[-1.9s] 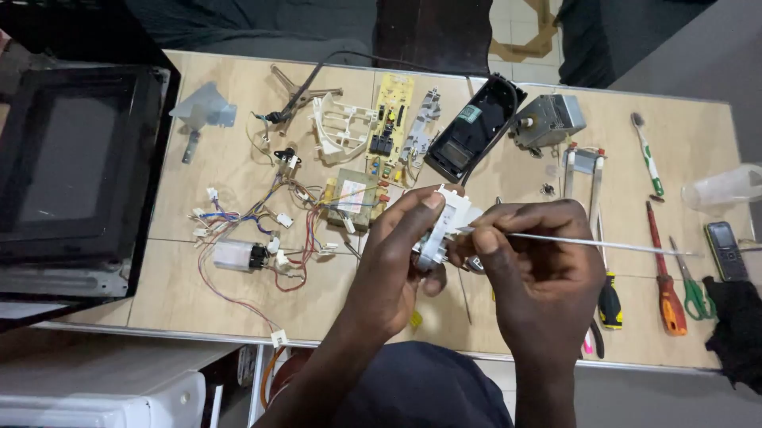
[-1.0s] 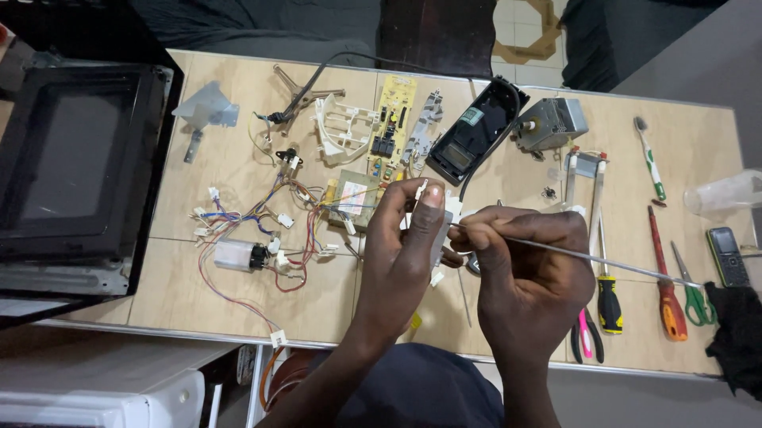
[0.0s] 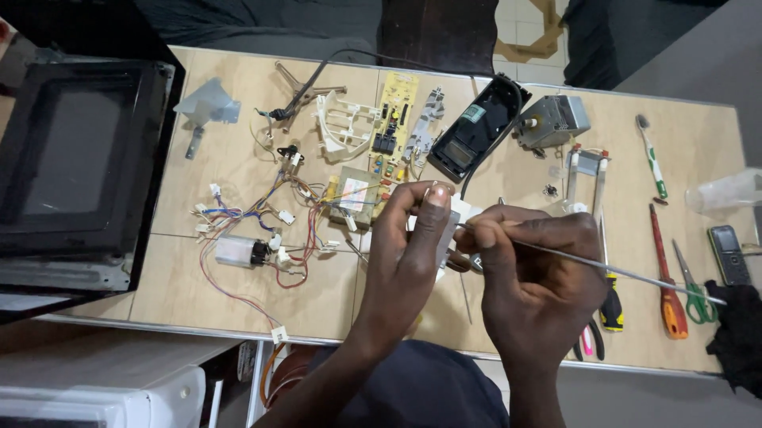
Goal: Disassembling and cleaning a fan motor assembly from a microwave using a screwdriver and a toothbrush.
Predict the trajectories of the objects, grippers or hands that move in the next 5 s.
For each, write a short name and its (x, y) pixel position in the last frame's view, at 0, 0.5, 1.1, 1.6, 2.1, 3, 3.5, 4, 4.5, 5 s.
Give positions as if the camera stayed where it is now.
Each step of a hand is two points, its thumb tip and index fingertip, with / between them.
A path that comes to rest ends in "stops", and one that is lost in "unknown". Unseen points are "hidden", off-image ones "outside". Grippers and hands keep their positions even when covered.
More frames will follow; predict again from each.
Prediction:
microwave fan motor: (446, 233) (440, 231) (436, 229) (425, 227) (416, 213) (407, 216) (414, 220) (418, 225) (426, 227) (417, 227)
long thin metal rod: (593, 264) (573, 265) (562, 265) (563, 282) (496, 296) (464, 309) (466, 307) (472, 311) (486, 309) (478, 302)
left hand: (439, 194)/(455, 199) (432, 191)/(448, 199) (427, 189)/(436, 203) (410, 189)/(429, 186) (428, 202)/(426, 188) (412, 198)/(408, 178) (406, 198)/(405, 178) (406, 197)/(414, 157) (419, 203)/(421, 162) (413, 202)/(413, 161)
right hand: (483, 221)/(512, 237) (468, 222)/(493, 236) (461, 220)/(482, 229) (484, 226)/(490, 218) (464, 240)/(474, 232) (431, 258)/(448, 264) (432, 253)/(448, 267) (439, 253)/(455, 273) (440, 247)/(461, 270) (429, 238)/(439, 253)

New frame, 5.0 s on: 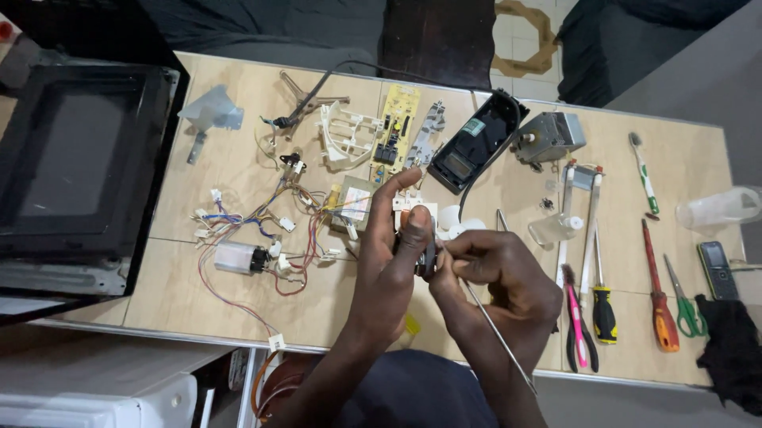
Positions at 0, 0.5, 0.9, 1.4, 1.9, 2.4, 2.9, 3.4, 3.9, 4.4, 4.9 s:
long thin metal rod: (485, 313) (490, 320) (495, 324) (494, 318) (491, 315) (508, 332) (502, 337) (507, 335) (513, 321) (508, 313) (514, 332)
left hand: (423, 214)/(421, 173) (421, 211)/(419, 172) (424, 214)/(419, 172) (427, 218)/(424, 175) (431, 221)/(427, 174) (422, 216)/(435, 175) (428, 217)/(435, 173) (429, 213)/(442, 179) stops
right hand: (437, 249)/(447, 264) (440, 258)/(469, 293) (438, 256)/(462, 288) (443, 249)/(465, 284) (445, 251)/(456, 268) (459, 264)/(481, 287) (457, 263)/(471, 297) (449, 261)/(478, 303) (448, 257)/(473, 293) (449, 250)/(470, 282) (452, 262)/(478, 299)

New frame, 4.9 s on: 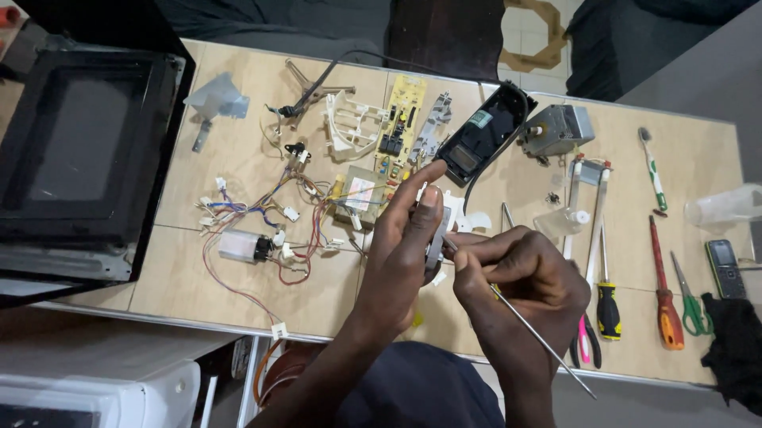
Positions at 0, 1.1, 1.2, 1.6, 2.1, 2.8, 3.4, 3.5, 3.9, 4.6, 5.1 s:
microwave fan motor: (438, 235) (433, 225) (435, 225) (435, 224) (439, 234) (413, 235) (400, 234) (401, 232) (416, 230) (428, 239) (430, 242)
long thin metal rod: (520, 319) (484, 331) (484, 327) (482, 323) (522, 304) (567, 297) (434, 297) stops
pink toothbrush: (583, 331) (583, 331) (583, 331) (583, 331) (583, 331) (583, 331) (583, 331) (634, 301) (653, 296) (485, 259) (506, 207)
left hand: (433, 193)/(451, 163) (421, 194)/(424, 159) (423, 195)/(427, 160) (422, 193)/(424, 159) (428, 202)/(439, 163) (409, 202)/(420, 164) (395, 198)/(411, 172) (395, 196)/(410, 174) (413, 197)/(425, 174) (422, 192)/(440, 169) (424, 198)/(438, 173)
right hand: (459, 249)/(484, 286) (447, 249)/(473, 298) (451, 242)/(465, 285) (452, 245)/(473, 294) (463, 231)/(474, 258) (503, 283)/(504, 289) (534, 300)/(531, 297) (578, 306)/(596, 300) (611, 304)/(610, 293) (479, 281)/(470, 269) (498, 230)/(488, 219)

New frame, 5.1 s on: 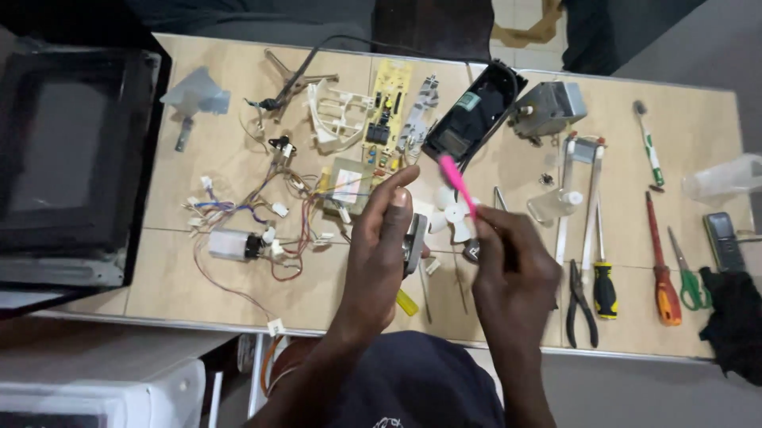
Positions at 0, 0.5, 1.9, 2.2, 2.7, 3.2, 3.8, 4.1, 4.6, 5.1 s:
microwave fan motor: (413, 240) (390, 242) (376, 224) (377, 222) (355, 209) (379, 223) (385, 225) (406, 235) (403, 229) (393, 228)
pink toothbrush: (473, 210) hidden (402, 242) (406, 234) hidden (397, 264) (402, 259) (400, 230) hidden hidden
left hand: (404, 197)/(420, 169) (376, 198)/(396, 170) (344, 171)/(389, 173) (353, 172)/(394, 172) (321, 175)/(351, 161) (373, 189)/(372, 191) (381, 192)/(374, 195) (413, 215)/(404, 211) (395, 205)/(393, 209) (387, 205)/(385, 195)
right hand: (483, 224)/(474, 214) (492, 230)/(484, 221) (414, 279)/(411, 265) (416, 272)/(413, 260) (439, 276)/(433, 264) (426, 280)/(428, 257) (425, 280)/(426, 258) (441, 251)/(437, 237) (440, 274)/(440, 252) (484, 276)/(486, 252)

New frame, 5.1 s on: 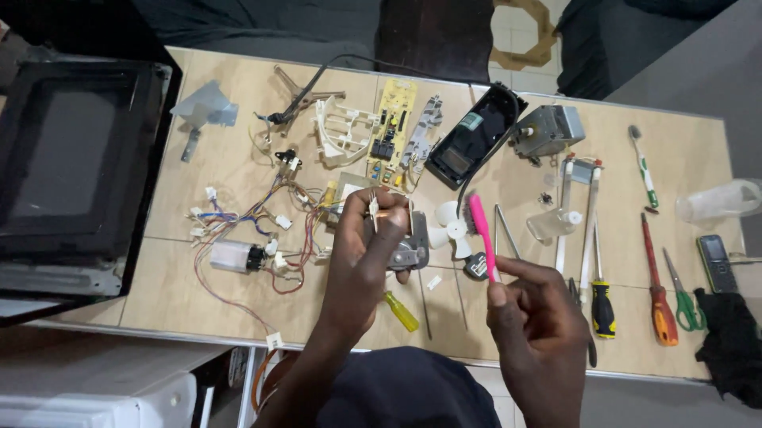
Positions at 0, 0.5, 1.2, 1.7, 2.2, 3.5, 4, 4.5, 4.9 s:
microwave fan motor: (404, 238) (401, 255) (374, 250) (362, 252) (373, 251) (401, 269) (405, 279) (406, 279) (398, 274)
long thin metal rod: (425, 303) (425, 303) (425, 303) (425, 303) (425, 303) (561, 302) (516, 298) (511, 299) (506, 290)
pink toothbrush: hidden (521, 244) (552, 279) (537, 272) stops
left hand: (399, 216)/(395, 205) (398, 221)/(406, 212) (371, 206)/(380, 210) (355, 210)/(367, 209) (365, 207)/(373, 214) (413, 242)/(405, 238) (422, 249)/(426, 234) (419, 251)/(427, 244) (412, 245)/(418, 238)
right hand: (493, 286)/(494, 263) (545, 260)/(541, 253) (545, 291)/(548, 283) (463, 299)/(458, 296) (486, 312)/(481, 307) (504, 292)/(531, 291) (458, 272)/(486, 278) (452, 273)/(484, 281) (445, 269)/(474, 274)

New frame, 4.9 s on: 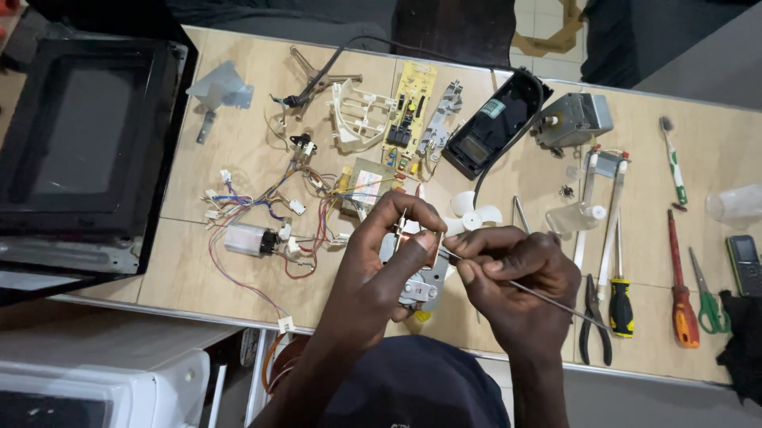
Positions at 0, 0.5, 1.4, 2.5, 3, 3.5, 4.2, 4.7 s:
microwave fan motor: (416, 267) (413, 267) (412, 267) (411, 270) (415, 273) (414, 271) (419, 286) (419, 285)
long thin metal rod: (527, 289) (515, 286) (512, 288) (526, 290) (526, 291) (521, 287) (527, 313) (547, 309)
right hand: (463, 264)/(494, 271) (457, 261)/(486, 268) (455, 266)/(481, 276) (477, 263)/(503, 268) (473, 266)/(506, 273) (464, 261)/(500, 273) (466, 279)/(499, 290) (494, 263)/(530, 281)

